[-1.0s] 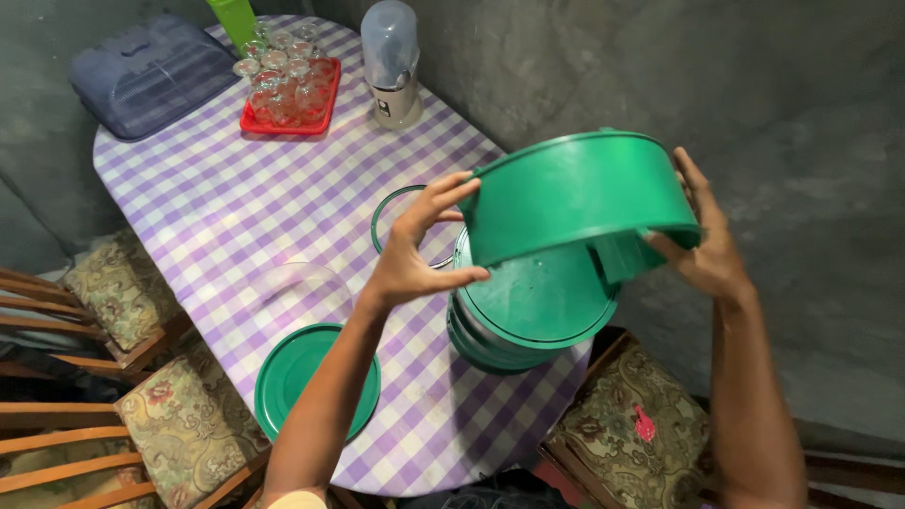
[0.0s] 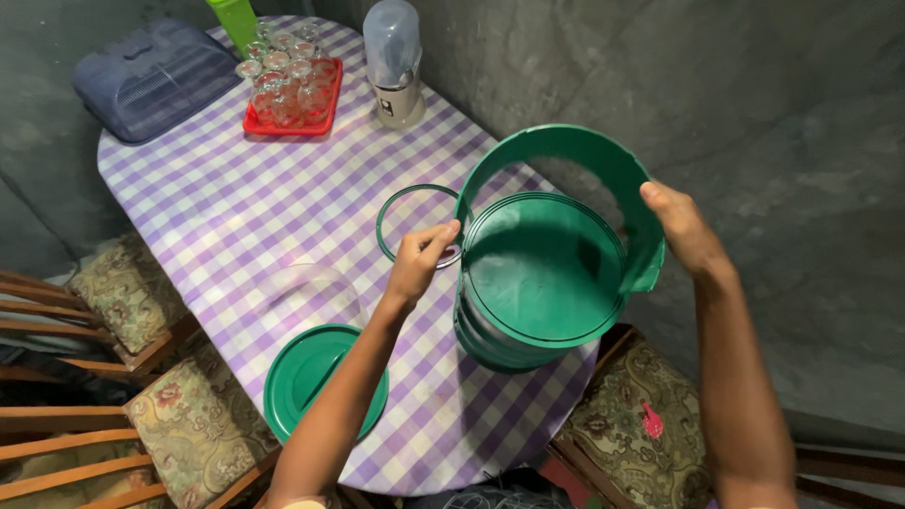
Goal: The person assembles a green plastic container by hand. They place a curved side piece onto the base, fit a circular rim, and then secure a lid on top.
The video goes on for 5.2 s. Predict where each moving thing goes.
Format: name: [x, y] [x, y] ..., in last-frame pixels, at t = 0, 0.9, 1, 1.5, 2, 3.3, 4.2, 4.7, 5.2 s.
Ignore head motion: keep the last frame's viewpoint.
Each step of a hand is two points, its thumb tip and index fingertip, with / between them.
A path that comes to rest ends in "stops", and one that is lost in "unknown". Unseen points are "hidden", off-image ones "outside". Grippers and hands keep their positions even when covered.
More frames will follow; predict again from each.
green curved plastic side piece: [573, 146] [557, 170] [555, 169] [550, 163] [554, 164] [553, 149] [566, 172] stops
left hand: [448, 228]/[462, 225] [437, 234]/[455, 247] [439, 231]/[456, 253] [442, 230]/[446, 267] [438, 240]/[450, 242] [442, 241]/[453, 242] [446, 242]/[457, 244] [444, 243]/[455, 248] [431, 215]/[435, 212]
right hand: [647, 186]/[620, 191] [627, 182]/[605, 219] [625, 181]/[607, 217] [614, 170]/[602, 199] [615, 171]/[603, 203] [602, 148]/[596, 171] [495, 185]/[522, 196] [451, 218]/[460, 243] [455, 212]/[474, 245]

